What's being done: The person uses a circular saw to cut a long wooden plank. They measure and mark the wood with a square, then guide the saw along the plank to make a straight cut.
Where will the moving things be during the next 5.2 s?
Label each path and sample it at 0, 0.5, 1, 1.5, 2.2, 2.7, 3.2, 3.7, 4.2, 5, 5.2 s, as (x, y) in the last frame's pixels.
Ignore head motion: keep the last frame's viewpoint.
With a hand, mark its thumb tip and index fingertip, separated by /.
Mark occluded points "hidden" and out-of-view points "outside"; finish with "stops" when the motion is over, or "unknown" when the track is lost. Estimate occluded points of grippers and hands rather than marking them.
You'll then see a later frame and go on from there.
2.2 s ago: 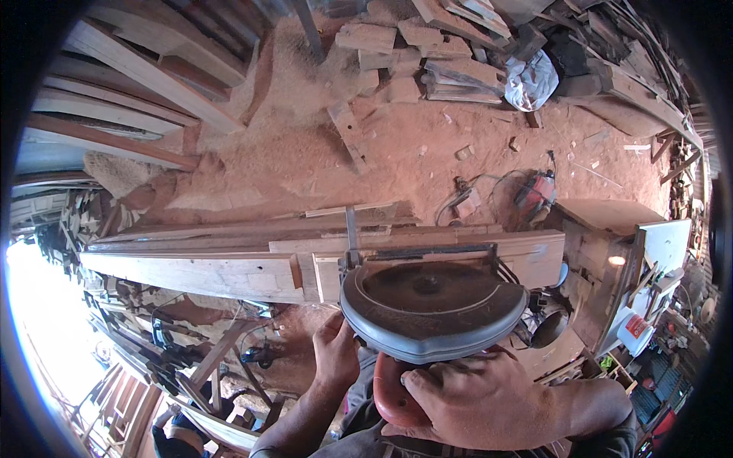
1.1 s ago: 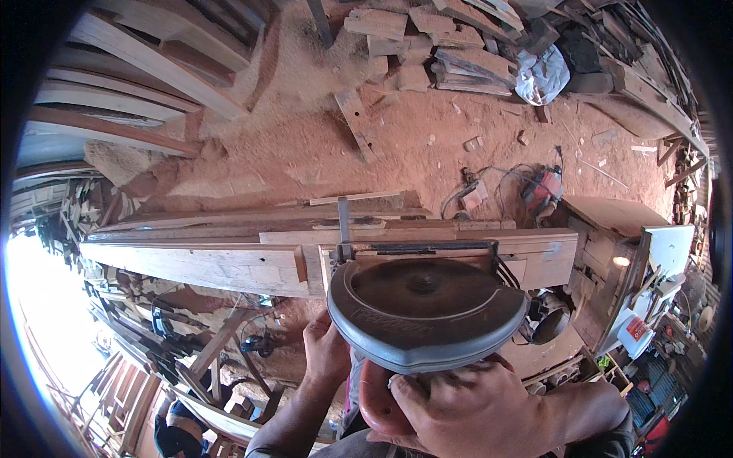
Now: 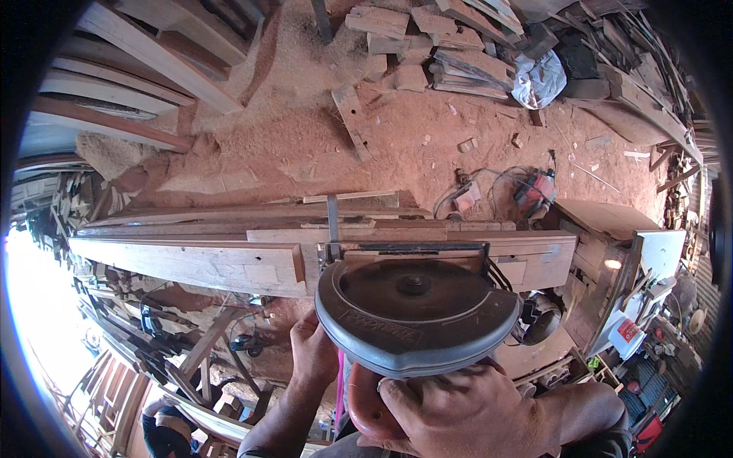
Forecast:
red and grey circular saw: (412, 330) (409, 330) (405, 328) (441, 322) (508, 316) (523, 317) (536, 313) (540, 305) (501, 310) (427, 298) (416, 281)
left hand: (337, 310)/(343, 298) (333, 309)/(340, 297) (336, 315)/(339, 299) (362, 314)/(364, 302) (429, 317)/(428, 300) (452, 320)/(447, 304) (458, 314)/(457, 299) (468, 294)/(467, 299) (423, 292)/(427, 300) (355, 290)/(361, 282) (343, 284)/(350, 279)
right hand: (384, 433)/(407, 397) (383, 432)/(401, 394) (384, 424)/(404, 388) (420, 432)/(444, 385) (522, 401)/(545, 363) (541, 398)/(559, 369) (551, 396)/(568, 365) (535, 409)/(556, 355) (488, 416)/(514, 358) (405, 417)/(437, 360) (398, 424)/(430, 364)

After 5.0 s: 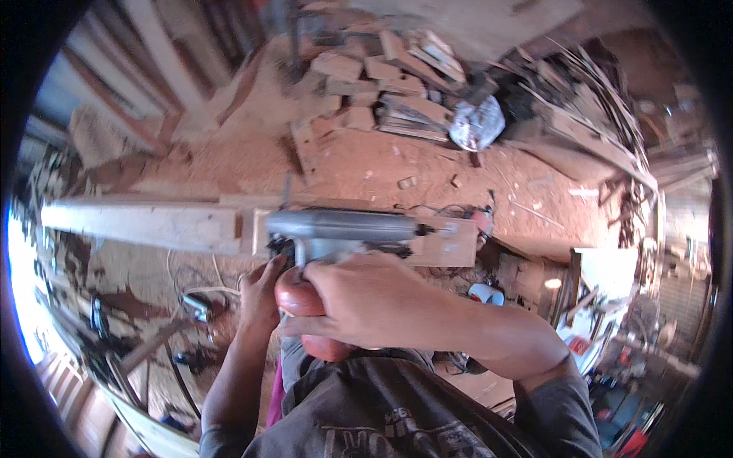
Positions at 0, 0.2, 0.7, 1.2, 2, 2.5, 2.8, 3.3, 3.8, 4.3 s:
red and grey circular saw: (332, 254) (325, 243) (489, 275) (521, 297) (461, 275) (461, 282) (480, 281) (520, 273) (520, 245) (444, 208)
pale yellow power cord: (218, 290) (218, 290) (218, 290) (304, 311) (351, 333) (351, 333) (297, 316) (271, 298) (266, 265) (266, 265)
left hand: (280, 259)/(287, 259) (271, 257)/(279, 258) (403, 267)/(383, 224) (381, 324)/(373, 319) (345, 332)/(347, 331) (270, 348)/(259, 345) (296, 298)/(289, 296) (268, 292)/(270, 295) (211, 267)/(226, 280) (234, 277)/(239, 283)
right hand: (296, 326)/(332, 289) (289, 332)/(325, 291) (494, 354)/(509, 297) (545, 290)/(537, 290) (461, 259)/(466, 269) (471, 266)/(471, 276) (507, 270)/(493, 271) (536, 274)/(531, 275) (509, 283)/(522, 261) (410, 273)/(409, 248)

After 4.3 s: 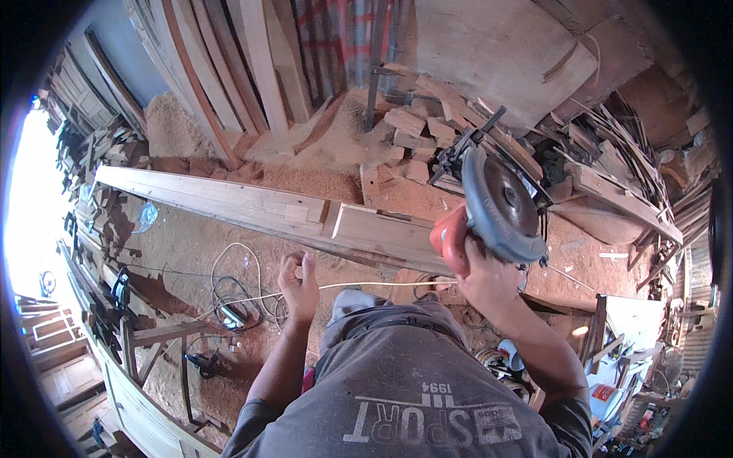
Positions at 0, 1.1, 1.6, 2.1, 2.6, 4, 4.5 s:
red and grey circular saw: (490, 208) (446, 207) (447, 207) (450, 200) (449, 201) (438, 204) (434, 208)
left hand: (308, 255)/(309, 263) (409, 222)/(397, 196) (429, 228)/(401, 211) (435, 223)/(396, 204) (438, 225)/(397, 199) (436, 248)/(420, 250) (406, 215)/(380, 228)
right hand: (462, 264)/(464, 236) (494, 285)/(451, 301) (482, 274)/(483, 282) (490, 269)/(496, 265) (501, 247)/(491, 274) (452, 288)/(459, 305) (526, 209)/(513, 218)

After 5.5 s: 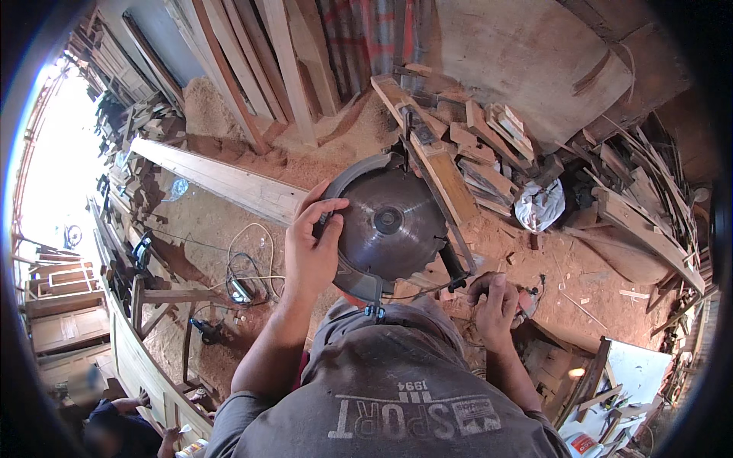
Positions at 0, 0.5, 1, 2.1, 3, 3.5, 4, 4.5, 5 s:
red and grey circular saw: (387, 223) (387, 222) (385, 222) (394, 222) (156, 221) (133, 201) (122, 188) (113, 185) (110, 189)
left hand: (338, 218)/(343, 203) (392, 271)/(369, 266) (408, 289)/(381, 270) (361, 239)/(331, 213) (150, 245)/(151, 232) (127, 218)/(127, 217) (113, 199)/(115, 203) (106, 194)/(108, 196) (104, 194)/(106, 198)
right hand: (501, 273)/(472, 296) (473, 293)/(457, 310) (465, 294)/(454, 310) (497, 233)/(484, 235) (228, 182)/(228, 192) (162, 168)/(164, 181) (136, 159)/(138, 169) (124, 157)/(127, 168) (139, 154)/(140, 150)

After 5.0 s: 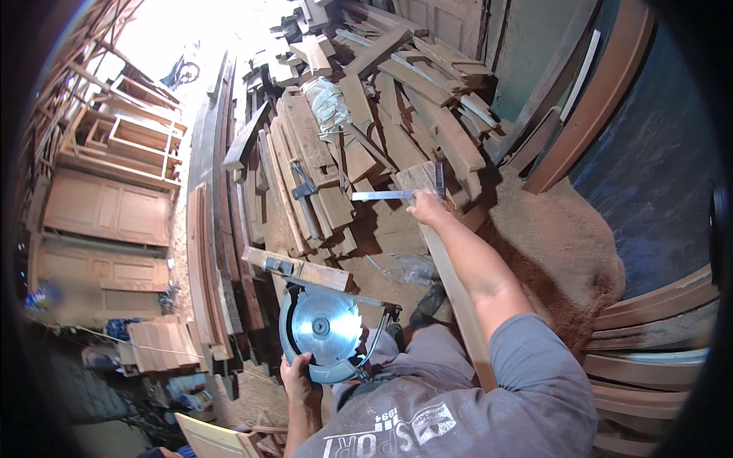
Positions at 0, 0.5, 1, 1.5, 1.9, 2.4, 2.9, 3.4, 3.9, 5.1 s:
red and grey circular saw: (322, 326) (345, 240) (422, 179) (433, 177) (433, 167) (432, 169) (432, 171) (431, 168) (432, 174) (437, 180)
metal try square with black handle: (405, 194) (451, 146) (539, 252) (495, 232) (489, 277) (491, 329) (487, 323) stops
left hand: (305, 355)/(299, 340) (322, 262)/(318, 253) (391, 177)/(397, 166) (402, 164)/(403, 142) (419, 195)/(415, 187) (421, 205)/(413, 195) (419, 210)/(410, 198) (418, 217)/(410, 207) (413, 181)/(411, 163) (407, 152)/(425, 170)
right hand: (408, 210)/(412, 195) (446, 161)/(453, 156) (520, 271)/(521, 268) (476, 232)/(464, 242) (482, 291)/(491, 296) (456, 300)/(473, 298) (459, 292)/(474, 288) (478, 185)/(491, 184) (482, 212)/(471, 215) (442, 200)/(439, 206)

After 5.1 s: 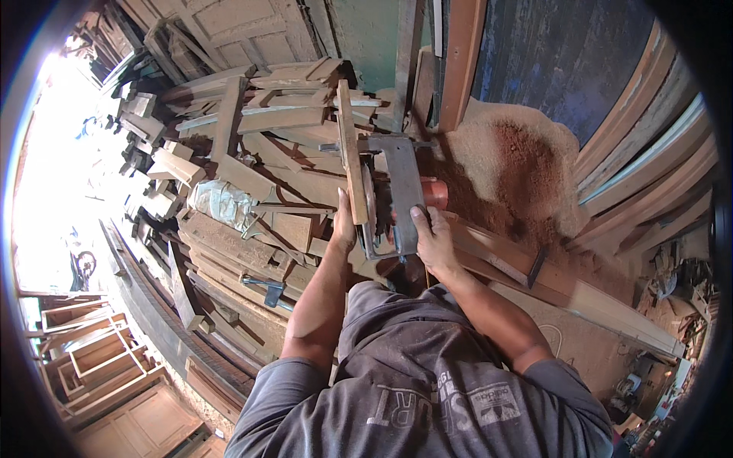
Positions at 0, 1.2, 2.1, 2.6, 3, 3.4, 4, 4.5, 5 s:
red and grey circular saw: (387, 195) (371, 215) (367, 214) (371, 214) (366, 221) (372, 214) stops
left hand: (340, 191)/(364, 192) (328, 165)/(320, 169) (335, 164)/(329, 166) (345, 165)/(334, 167) (324, 174)/(318, 176) (338, 168)/(329, 165) (327, 167)/(319, 168) (329, 168)/(324, 171) (334, 171)/(327, 177)
right hand: (414, 211)/(411, 216) (431, 180)/(430, 186) (398, 181)/(399, 175) (399, 184)/(403, 180) (392, 187)/(390, 190) (405, 190)/(395, 191) (401, 180)/(395, 184) (394, 180)/(385, 180) (458, 203)/(459, 196)

